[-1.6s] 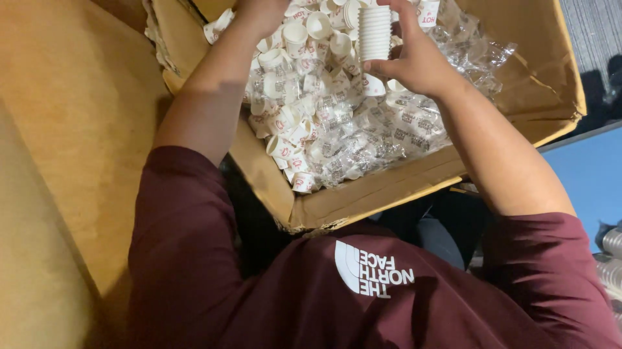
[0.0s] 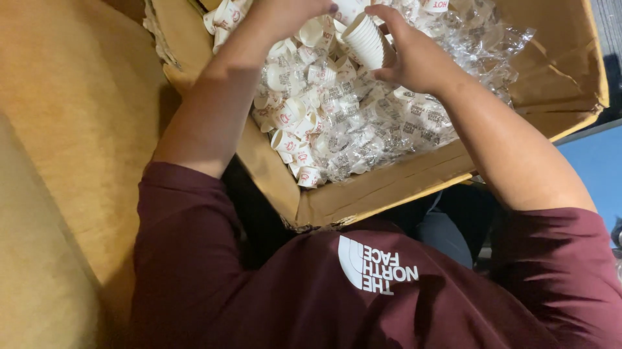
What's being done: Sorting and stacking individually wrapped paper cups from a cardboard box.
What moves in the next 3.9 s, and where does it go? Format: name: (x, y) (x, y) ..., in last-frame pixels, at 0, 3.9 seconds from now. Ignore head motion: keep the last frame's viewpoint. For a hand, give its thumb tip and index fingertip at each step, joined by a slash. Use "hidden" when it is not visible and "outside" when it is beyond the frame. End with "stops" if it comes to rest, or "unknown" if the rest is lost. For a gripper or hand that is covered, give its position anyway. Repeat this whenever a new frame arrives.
left hand: (336, 6)/(329, 4) (303, 10)/(300, 10)

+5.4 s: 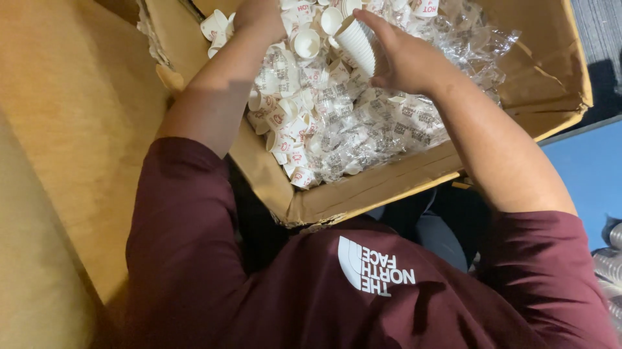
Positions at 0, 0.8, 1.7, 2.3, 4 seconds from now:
stack of white paper cups: (360, 47) (355, 38) (372, 25) (367, 37) (364, 47)
white paper cup with red print: (306, 44) (306, 44) (328, 24) (346, 9) hidden
left hand: (281, 31)/(270, 15) (351, 8)/(342, 3) (324, 55)/(320, 41) (335, 3)/outside (325, 2)/(329, 2)
right hand: (375, 84)/(361, 8) (379, 88)/(358, 13) (386, 72)/outside (392, 81)/(374, 7) (378, 89)/(366, 12)

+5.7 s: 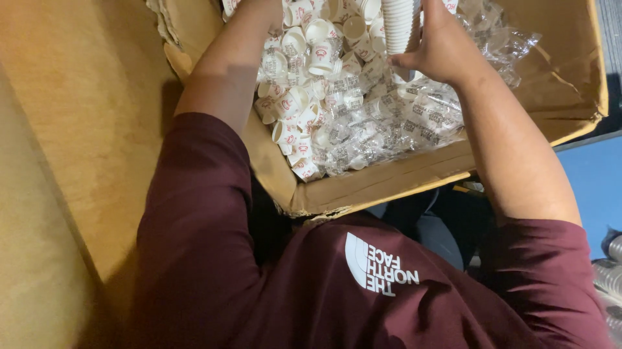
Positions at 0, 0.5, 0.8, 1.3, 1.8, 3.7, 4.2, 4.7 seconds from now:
stack of white paper cups: (399, 27) (398, 28) (396, 29) (412, 24) (423, 21) (394, 40) (416, 23) (440, 5)
right hand: (395, 61)/outside (396, 62)/outside (394, 65)/outside (403, 51)/outside (418, 39)/(434, 10) (390, 79)/outside unknown

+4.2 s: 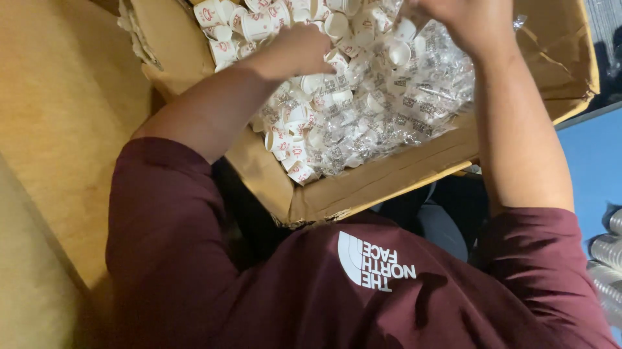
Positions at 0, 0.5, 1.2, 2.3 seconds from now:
stack of white paper cups: (390, 18) outside outside (404, 6)
left hand: (333, 66)/(326, 52) (367, 40)/(370, 33) (373, 17)/(376, 6) (348, 71)/(348, 65)

